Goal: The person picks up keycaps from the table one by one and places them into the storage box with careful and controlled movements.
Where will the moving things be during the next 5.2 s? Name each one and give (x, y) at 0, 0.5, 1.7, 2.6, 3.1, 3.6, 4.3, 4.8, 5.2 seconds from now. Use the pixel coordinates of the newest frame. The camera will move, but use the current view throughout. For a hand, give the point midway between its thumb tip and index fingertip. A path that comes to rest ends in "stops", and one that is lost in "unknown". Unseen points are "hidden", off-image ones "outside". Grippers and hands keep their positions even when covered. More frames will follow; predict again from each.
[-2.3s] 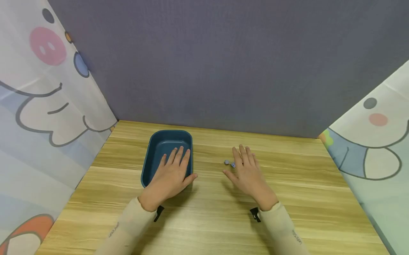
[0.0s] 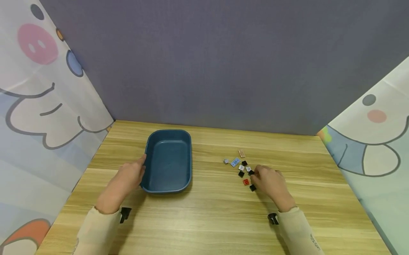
black square keycap: (251, 173) (245, 165) (178, 155) (161, 175) (163, 179) stops
right hand: (255, 180) (248, 171) (177, 160) (160, 179) (169, 176) (192, 163) (236, 159) (245, 161) (244, 161)

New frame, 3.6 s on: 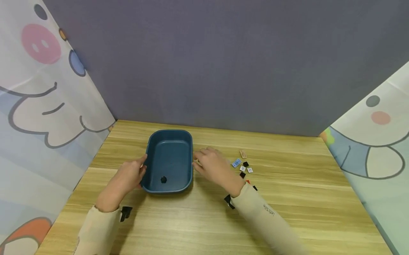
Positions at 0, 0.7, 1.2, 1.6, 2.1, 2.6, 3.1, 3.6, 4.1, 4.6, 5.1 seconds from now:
tan patterned rectangular keycap: (243, 154) (243, 154) (243, 154) (243, 154) (240, 152) (222, 147) (190, 149) (169, 157) (170, 167) stops
right hand: (192, 164) (237, 160) (246, 162) (246, 162) (244, 159) (225, 152) (194, 153) (172, 161) (170, 161) (173, 159) (197, 157)

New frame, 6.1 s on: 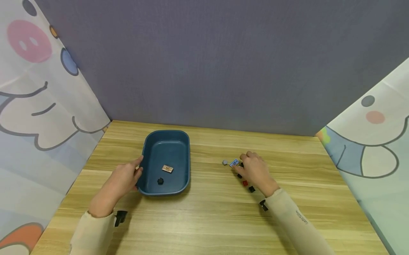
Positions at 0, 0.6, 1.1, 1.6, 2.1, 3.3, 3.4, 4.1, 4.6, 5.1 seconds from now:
light blue rectangular keycap: (234, 163) (234, 163) (234, 163) (234, 163) (224, 155) (181, 153) (180, 154) (172, 175) stops
right hand: (238, 168) (238, 172) (238, 172) (237, 171) (225, 160) (181, 158) (180, 158) (185, 160) (204, 162) (234, 165)

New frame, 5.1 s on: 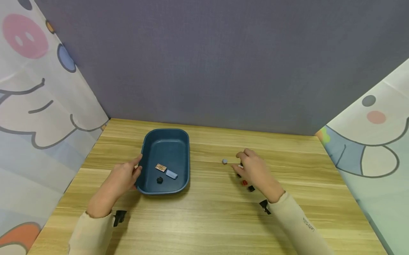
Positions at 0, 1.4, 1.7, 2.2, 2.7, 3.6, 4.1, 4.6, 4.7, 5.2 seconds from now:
white square keycap: hidden (248, 169) (246, 167) (233, 160) (203, 153) (182, 154) (183, 164) stops
right hand: (235, 164) (251, 172) (249, 171) (235, 164) (203, 156) (181, 157) (183, 155) (207, 157) (213, 158) (239, 164)

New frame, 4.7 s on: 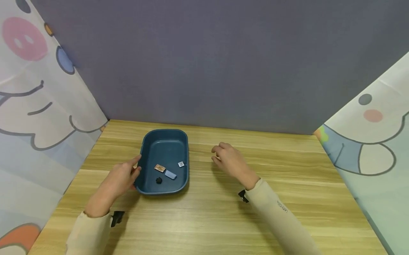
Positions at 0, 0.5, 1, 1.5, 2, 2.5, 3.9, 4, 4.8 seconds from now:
white square keycap: (238, 167) (238, 167) (238, 167) (239, 168) (238, 167) (239, 166) (186, 159) (184, 161) (176, 173)
right hand: (212, 157) (237, 164) (244, 169) (242, 172) (240, 172) (240, 172) (186, 163) (184, 164) (194, 159)

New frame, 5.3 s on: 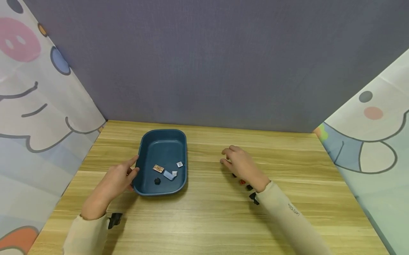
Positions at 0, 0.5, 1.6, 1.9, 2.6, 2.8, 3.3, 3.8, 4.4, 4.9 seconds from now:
black square keycap: (240, 161) (240, 161) (240, 160) (239, 158) (213, 147) (202, 145) (176, 147) (168, 153) (173, 164) (173, 164)
right hand: (222, 160) (240, 161) (244, 163) (242, 162) (215, 150) (203, 148) (176, 149) (168, 153) (185, 152) (215, 158)

